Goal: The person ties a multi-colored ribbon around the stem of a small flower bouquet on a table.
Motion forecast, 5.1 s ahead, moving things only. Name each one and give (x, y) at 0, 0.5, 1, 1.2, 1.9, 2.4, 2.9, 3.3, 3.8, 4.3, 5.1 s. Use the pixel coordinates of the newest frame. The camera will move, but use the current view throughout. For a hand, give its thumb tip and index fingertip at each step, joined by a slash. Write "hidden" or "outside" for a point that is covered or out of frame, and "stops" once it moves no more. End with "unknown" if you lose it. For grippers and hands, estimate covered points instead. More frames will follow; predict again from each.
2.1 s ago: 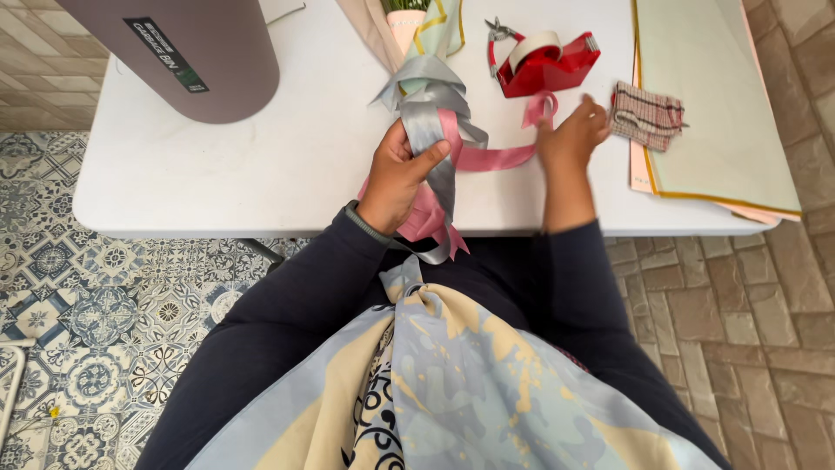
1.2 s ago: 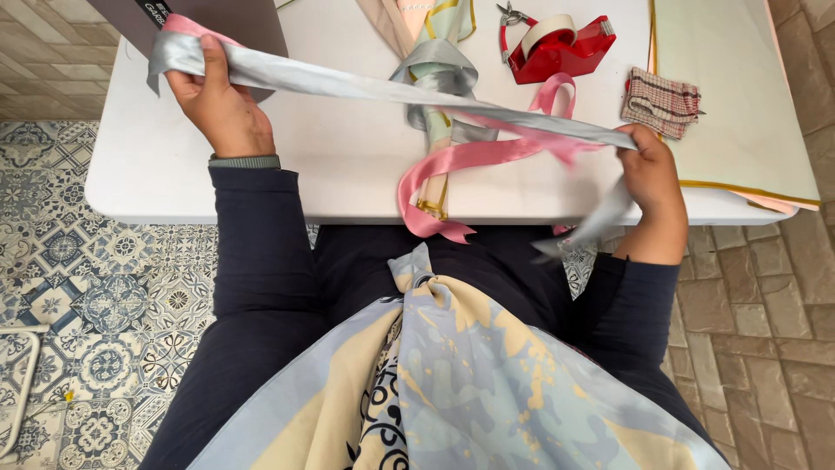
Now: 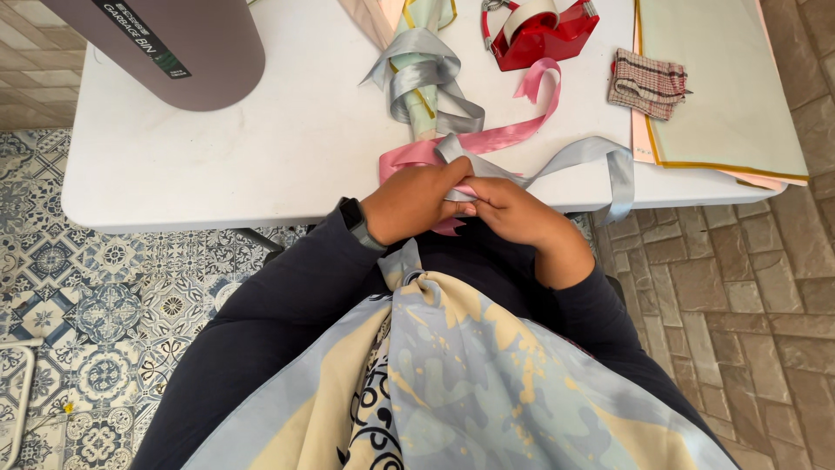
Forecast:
bunch of grey and pink ribbons: (459, 170) (453, 157) (448, 182) (446, 189) (445, 178) (457, 166) (449, 189) (438, 194) (478, 203) (473, 196) (460, 194)
left hand: (474, 210)/(465, 180) (472, 169)/(494, 183) (449, 164)/(461, 165) (443, 161)/(448, 165) (435, 141)/(454, 148) (445, 156)/(443, 165) (434, 168)/(426, 169) (430, 181)/(422, 171) (461, 199)/(482, 181) (470, 182)/(482, 154) (449, 146)/(453, 109)
right hand: (476, 201)/(471, 206) (483, 162)/(466, 136) (440, 201)/(429, 199) (444, 191)/(427, 189) (438, 199)/(439, 184) (492, 165)/(470, 166) (466, 162)/(455, 171) (443, 198)/(434, 201) (492, 152)/(481, 160) (475, 159)/(470, 166) (461, 174)/(460, 176)

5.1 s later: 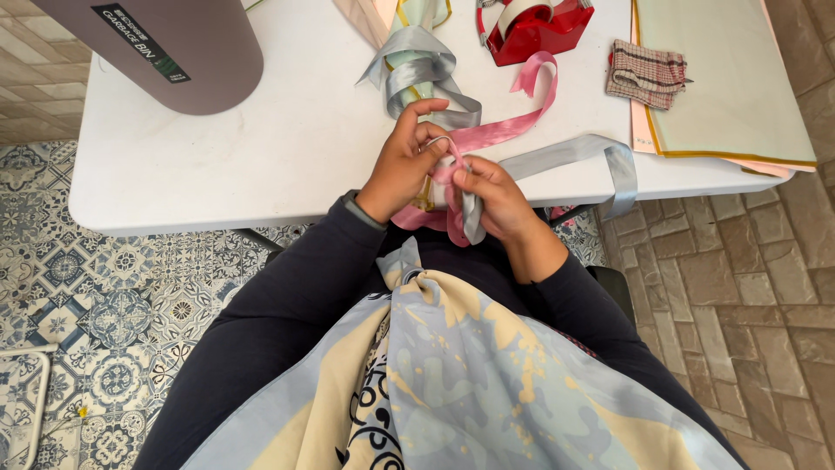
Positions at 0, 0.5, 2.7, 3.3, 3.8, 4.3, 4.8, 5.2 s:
pink satin ribbon: (480, 136) (480, 136) (491, 100) (411, 106) (421, 73) (435, 143) (430, 151) (409, 165)
bunch of grey and pink ribbons: (453, 183) (467, 160) (665, 53) (669, 64) stops
left hand: (446, 140)/(448, 103) (478, 170)/(471, 141) (439, 161)/(425, 124) (318, 150)/(314, 126) (251, 119)/(248, 109) (261, 155)/(267, 162) (352, 170)/(354, 145) (437, 209)/(426, 179)
right hand: (458, 168)/(457, 169) (477, 149)/(476, 156) (641, 52)/(692, 11) (555, 116)/(559, 114) (636, 75)/(643, 68) (629, 131)/(624, 140) (508, 138)/(512, 128) (405, 120)/(430, 98)

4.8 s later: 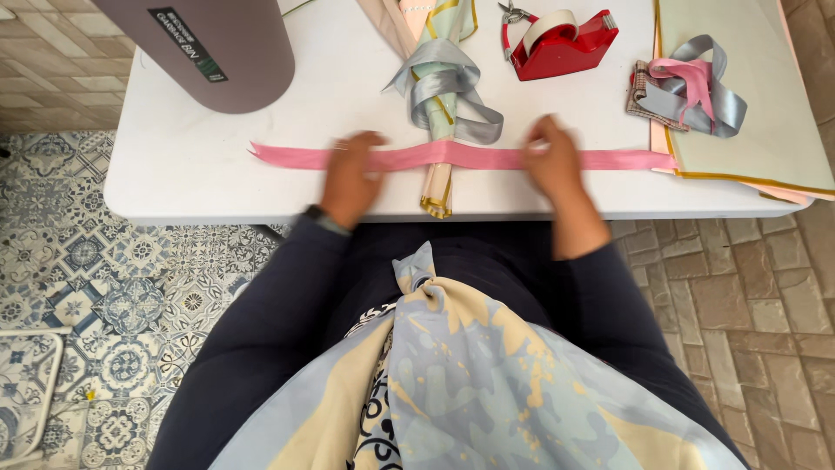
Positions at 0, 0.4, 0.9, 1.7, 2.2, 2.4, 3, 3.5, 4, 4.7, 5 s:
wrapped flower bouquet: (440, 51) (432, 49) (448, 18) (446, 36) (446, 36) (446, 36) (446, 36) (448, 28) (436, 65) stops
pink satin ribbon: (457, 154) (442, 164) (446, 133) (426, 175) (429, 201) (429, 194) (431, 187) (429, 152) (426, 143) stops
grey satin ribbon: (445, 81) (445, 81) (445, 81) (445, 81) (445, 81) (445, 81) (445, 81) (445, 81) (445, 81) (372, 168) (274, 148)
left hand: (376, 170)/(379, 147) (456, 212)/(446, 183) (440, 214)/(412, 175) (390, 250)/(381, 203) (388, 225)/(371, 198) (393, 213)/(374, 192) (458, 228)/(441, 189) (451, 194)/(441, 162) (421, 164)/(422, 149) (399, 168)/(390, 141) (308, 150)/(315, 124)
right hand: (529, 147)/(533, 138) (428, 125)/(454, 106) (449, 90)/(474, 78) (470, 192)/(471, 179) (520, 216)/(520, 212) (538, 200)/(537, 199) (482, 149)/(500, 137) (453, 145)/(472, 127) (472, 137)/(476, 133) (396, 191)/(393, 172) (412, 212)/(408, 189)

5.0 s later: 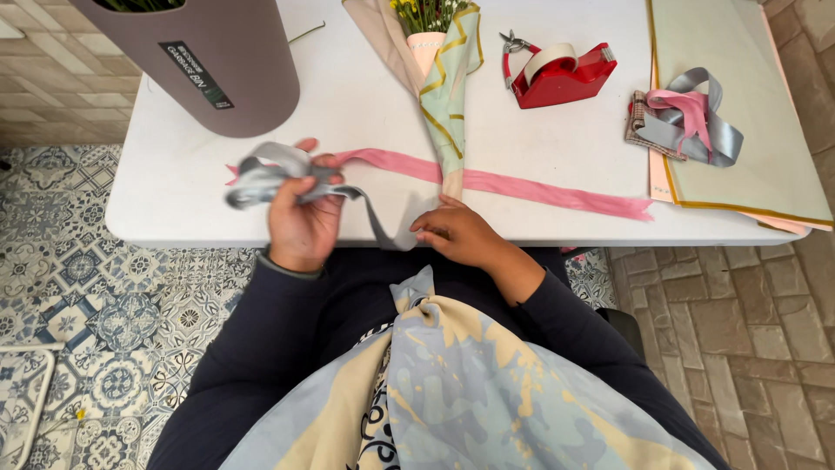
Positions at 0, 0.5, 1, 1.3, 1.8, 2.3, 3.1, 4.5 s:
grey satin ribbon: (280, 179) (331, 190) (379, 195) (396, 181) (397, 169) (446, 176) (455, 199) (464, 247)
left hand: (313, 180)/(320, 155) (374, 200)/(352, 144) (397, 176)/(391, 163) (383, 144)/(379, 131) (196, 129)/(215, 120) (289, 153)/(240, 129) (439, 204)/(444, 201) (438, 241)/(427, 244)
right hand: (415, 240)/(411, 217) (410, 247)/(410, 225) (430, 227)/(448, 190) (437, 234)/(429, 231) (586, 168)/(578, 172) (605, 195)/(603, 184) (459, 229)/(482, 214) (476, 232)/(484, 232)

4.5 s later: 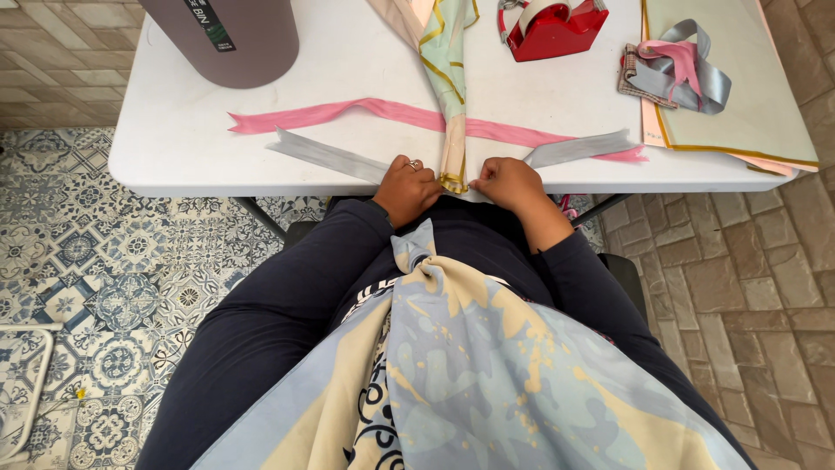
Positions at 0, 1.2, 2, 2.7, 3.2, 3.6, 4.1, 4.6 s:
pink satin ribbon: (434, 121) (434, 121) (434, 121) (426, 102) (444, 95) stops
grey satin ribbon: (467, 193) (463, 123) (422, 123) (420, 128) (425, 128) (419, 129) (419, 92) (421, 70)
left hand: (442, 184)/(432, 189) (409, 159)/(399, 149) (349, 150)/(344, 134) (371, 91)/(341, 66) (292, 154)/(262, 138) (264, 155)/(252, 155) (247, 87)/(233, 86) (348, 100)/(324, 85)
right hand: (478, 182)/(485, 183) (507, 113)/(513, 87) (535, 83)/(545, 72) (527, 130)/(529, 130) (587, 114)/(608, 110) (585, 94)/(596, 93) (585, 75)/(597, 70) (564, 70)/(601, 51)

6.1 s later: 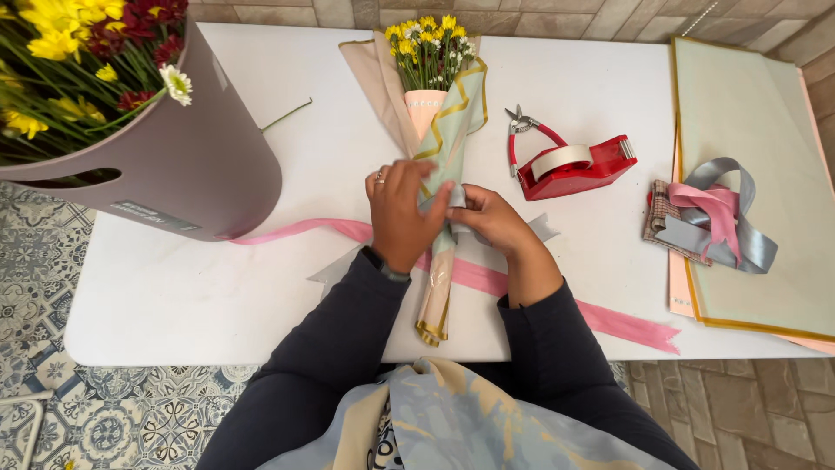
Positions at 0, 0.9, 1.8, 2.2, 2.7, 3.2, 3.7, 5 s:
grey satin ribbon: (455, 198) (457, 203) (452, 203) (429, 207) (450, 202) (453, 185) (457, 176) (446, 190)
left hand: (456, 194)/(443, 178) (450, 213)/(439, 168) (450, 204)/(421, 155) (420, 177)/(377, 156) (435, 183)/(407, 155) (397, 176)/(389, 173) (376, 153)/(371, 162) (440, 189)/(430, 177)
right hand: (448, 217)/(444, 205) (464, 206)/(461, 191) (457, 210)/(450, 222) (447, 240)/(449, 250) (446, 210)/(452, 184) (486, 173)/(492, 161) (477, 181)/(481, 162) (457, 194)/(464, 180)

